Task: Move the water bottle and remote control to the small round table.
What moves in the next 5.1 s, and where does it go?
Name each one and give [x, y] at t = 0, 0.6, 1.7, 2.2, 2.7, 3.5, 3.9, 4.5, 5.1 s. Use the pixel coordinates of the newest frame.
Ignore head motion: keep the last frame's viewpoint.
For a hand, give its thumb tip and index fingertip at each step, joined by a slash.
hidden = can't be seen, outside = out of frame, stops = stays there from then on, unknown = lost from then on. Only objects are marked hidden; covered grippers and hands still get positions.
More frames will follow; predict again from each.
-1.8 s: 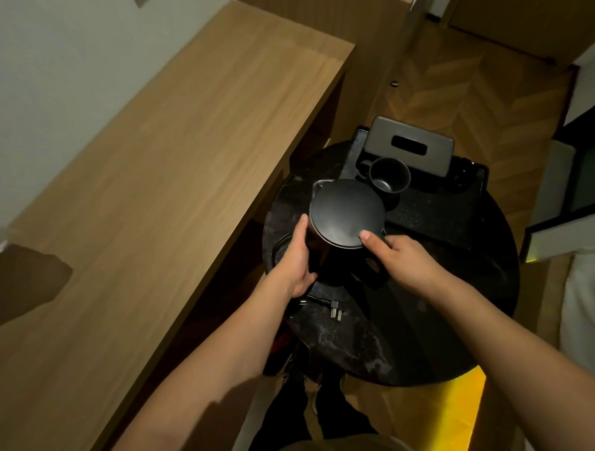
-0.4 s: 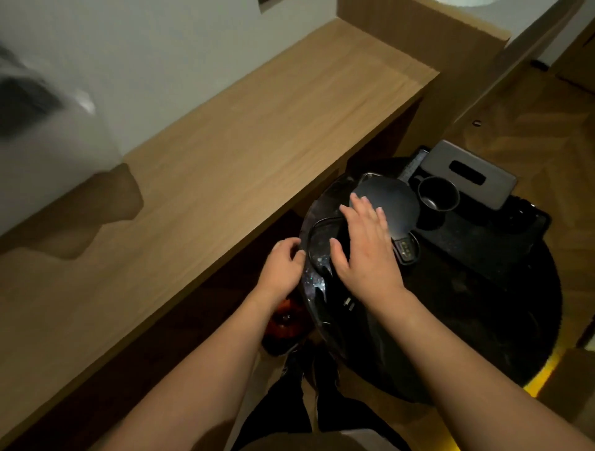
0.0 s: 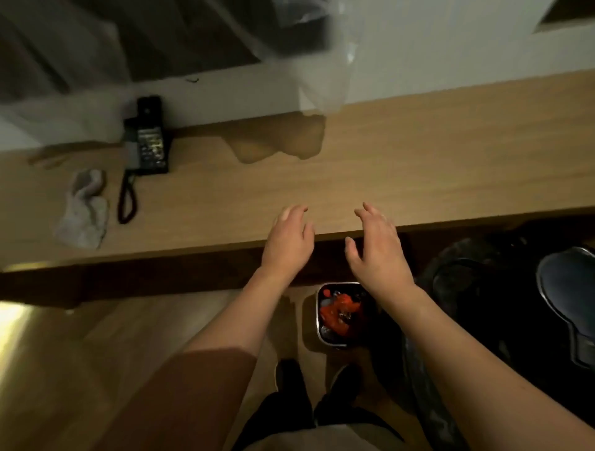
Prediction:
left hand: [309, 220]/[305, 204] outside outside outside outside outside outside outside outside
right hand: [346, 239]/[356, 207] [70, 317]/[56, 282] outside outside outside outside outside outside outside

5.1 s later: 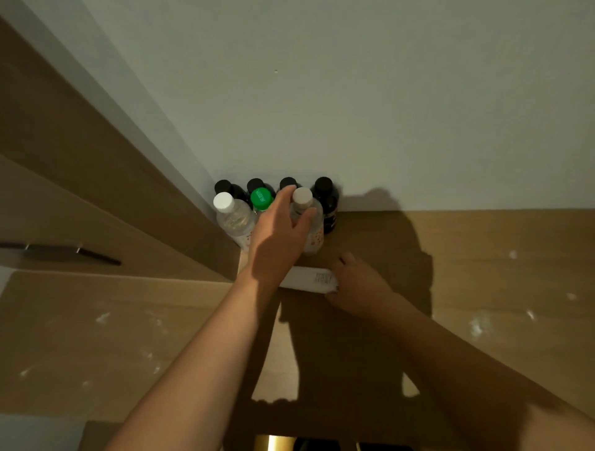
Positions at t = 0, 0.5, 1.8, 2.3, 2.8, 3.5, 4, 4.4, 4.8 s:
white-capped water bottle: [308, 221] [333, 232] outside outside outside hidden hidden outside outside
white remote control: [305, 279] [404, 307] hidden hidden hidden hidden hidden hidden hidden
left hand: [310, 208]/[298, 188] [346, 216]/[335, 197] unknown
right hand: [325, 292]/[331, 269] [417, 305]/[441, 323] unknown

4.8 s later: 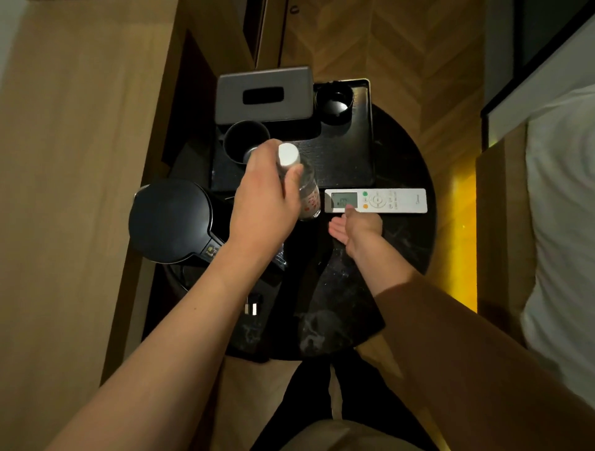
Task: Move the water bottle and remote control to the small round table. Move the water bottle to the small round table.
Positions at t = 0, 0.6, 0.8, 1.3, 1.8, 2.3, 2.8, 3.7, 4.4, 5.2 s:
left hand: [297, 165]/[286, 147] [177, 213]/[154, 182] [83, 274]/[50, 249] outside outside unknown
right hand: [343, 209]/[337, 214] [250, 274]/[247, 244] [187, 291]/[169, 250] outside outside outside unknown

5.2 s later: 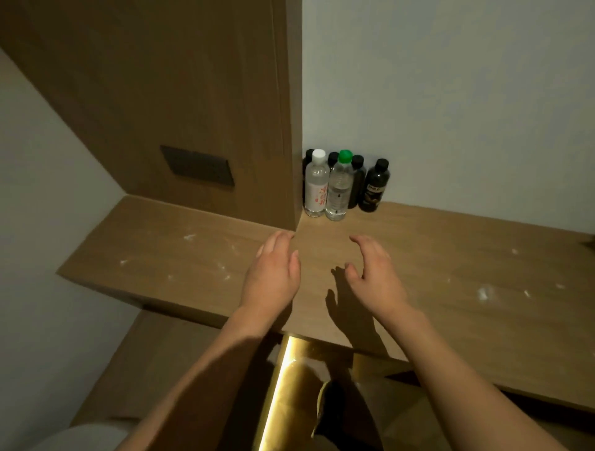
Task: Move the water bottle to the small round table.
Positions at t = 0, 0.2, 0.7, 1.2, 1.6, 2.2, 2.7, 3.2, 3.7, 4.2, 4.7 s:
white-capped water bottle: [317, 183] [317, 183] [318, 178] [331, 194] [411, 219] outside outside outside outside hidden hidden
green-capped water bottle: [340, 186] [340, 186] [340, 188] [364, 199] [454, 251] outside outside outside hidden hidden hidden
left hand: [295, 250]/[294, 229] [313, 205]/[307, 186] [324, 164]/[313, 146] [338, 174]/[331, 164] [430, 193]/[429, 180] outside outside unknown
right hand: [343, 262]/[348, 232] [360, 212]/[366, 187] [341, 167]/[344, 148] [369, 175]/[376, 156] [477, 218]/[494, 211] outside unknown

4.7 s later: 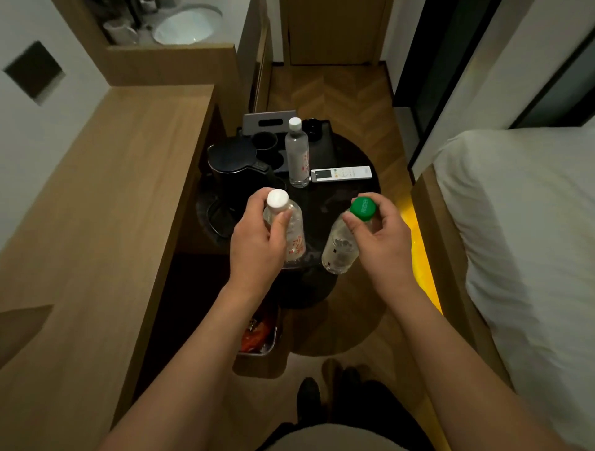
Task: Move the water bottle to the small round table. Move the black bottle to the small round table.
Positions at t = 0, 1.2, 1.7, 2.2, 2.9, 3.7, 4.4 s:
white-capped water bottle: [288, 229] [298, 178] [303, 171] stops
green-capped water bottle: [347, 238] [327, 175] stops
left hand: [288, 210]/[279, 191] [305, 148]/[295, 137] [210, 161]/[194, 149] [38, 338]/[7, 334] outside unknown
right hand: [345, 214]/[356, 195] [321, 145]/[323, 130] [250, 154]/[246, 128] [106, 290]/[77, 260] outside unknown

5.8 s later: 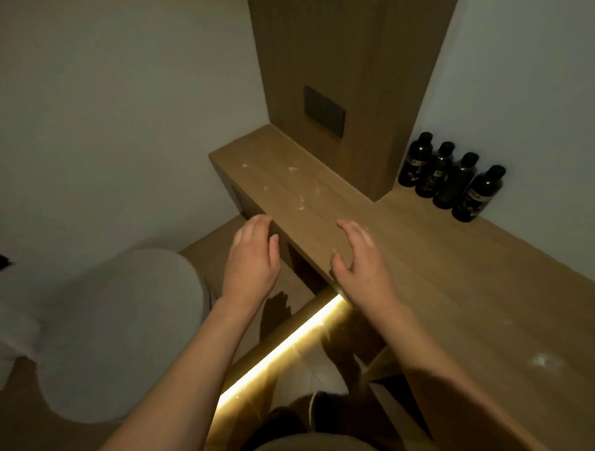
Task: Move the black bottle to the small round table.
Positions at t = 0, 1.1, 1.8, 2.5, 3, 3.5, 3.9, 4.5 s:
black bottle: [456, 181] [458, 179] [521, 217] outside hidden hidden hidden hidden
black bottle: [478, 194] [480, 193] [556, 266] outside hidden hidden hidden hidden
left hand: [273, 237]/[269, 220] [468, 166]/[471, 156] [541, 200]/[544, 193] outside unknown
right hand: [332, 251]/[337, 218] [479, 181]/[494, 176] [577, 247]/outside unknown

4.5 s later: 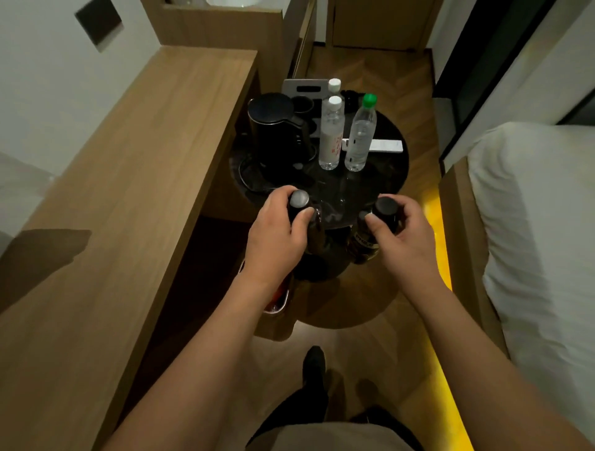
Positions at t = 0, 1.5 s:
black bottle: [308, 222] [374, 51]
black bottle: [374, 229] [394, 100]
left hand: [310, 207]/[301, 191] [377, 35]/[368, 31]
right hand: [366, 215]/[379, 194] [388, 96]/[395, 87]

